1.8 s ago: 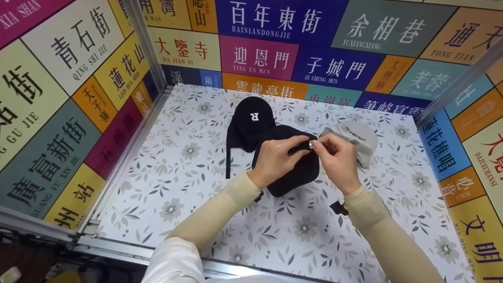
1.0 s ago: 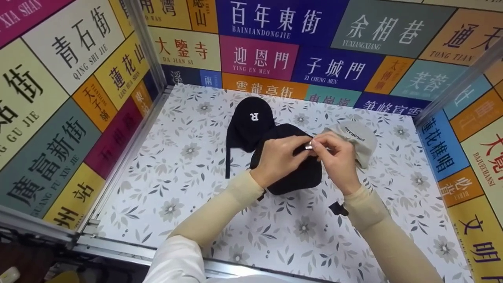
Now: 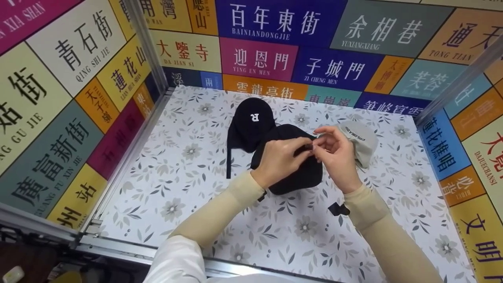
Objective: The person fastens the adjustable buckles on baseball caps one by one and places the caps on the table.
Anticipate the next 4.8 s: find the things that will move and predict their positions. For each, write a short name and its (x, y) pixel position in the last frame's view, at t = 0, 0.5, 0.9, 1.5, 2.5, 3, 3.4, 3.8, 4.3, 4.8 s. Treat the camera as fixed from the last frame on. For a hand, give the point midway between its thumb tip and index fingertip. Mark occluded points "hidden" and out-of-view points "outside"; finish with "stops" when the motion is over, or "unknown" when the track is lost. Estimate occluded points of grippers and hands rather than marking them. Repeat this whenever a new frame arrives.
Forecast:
right hand: (319, 136) (334, 131) (332, 132) (314, 141) (318, 142) (319, 138) (319, 136) (323, 135) (329, 132) (325, 135)

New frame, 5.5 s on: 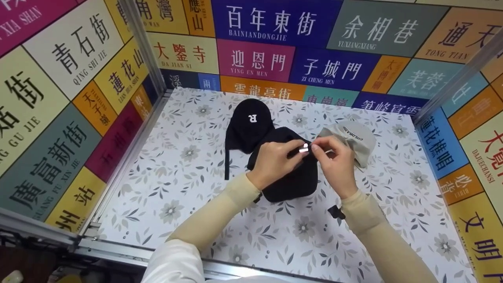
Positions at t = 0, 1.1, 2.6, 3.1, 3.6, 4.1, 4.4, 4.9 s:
black baseball cap with white R: (285, 164) (286, 165) (287, 165) (289, 186) stops
right hand: (317, 141) (312, 145) stops

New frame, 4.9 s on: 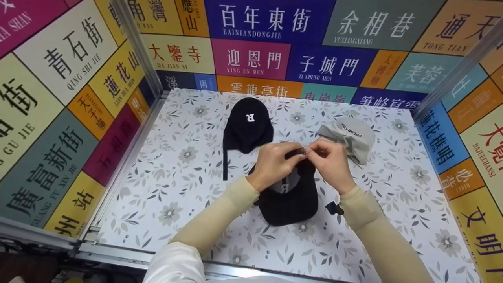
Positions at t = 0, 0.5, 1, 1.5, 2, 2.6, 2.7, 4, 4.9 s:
right hand: (310, 148) (312, 137) (311, 137) (309, 140) (312, 139) (313, 140) (313, 140) (308, 142) (310, 143)

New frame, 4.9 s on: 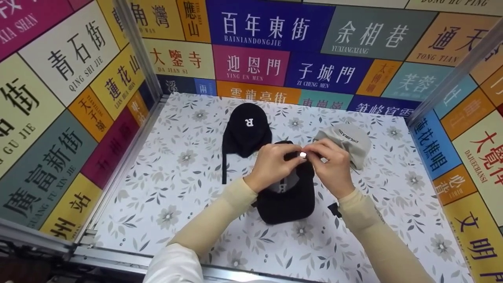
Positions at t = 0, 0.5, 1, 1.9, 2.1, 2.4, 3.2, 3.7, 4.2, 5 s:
right hand: (309, 146) (310, 147) (314, 146) (312, 153) (314, 152) (316, 151) (318, 152) (319, 151) (311, 153) (313, 153)

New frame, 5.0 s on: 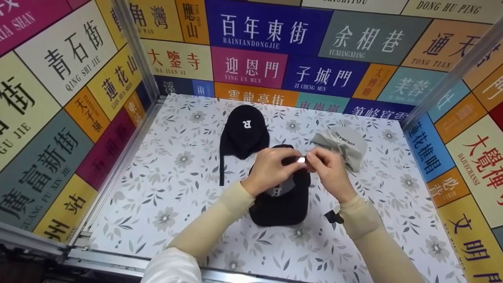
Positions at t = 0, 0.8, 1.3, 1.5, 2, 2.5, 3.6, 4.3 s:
black baseball cap with white R: (280, 186) (280, 184) (279, 185) (280, 184) (280, 184) (280, 182) (275, 183) (290, 168)
right hand: (312, 155) (312, 155) (308, 158) (307, 157) (310, 150) (305, 149) (297, 161) (307, 157)

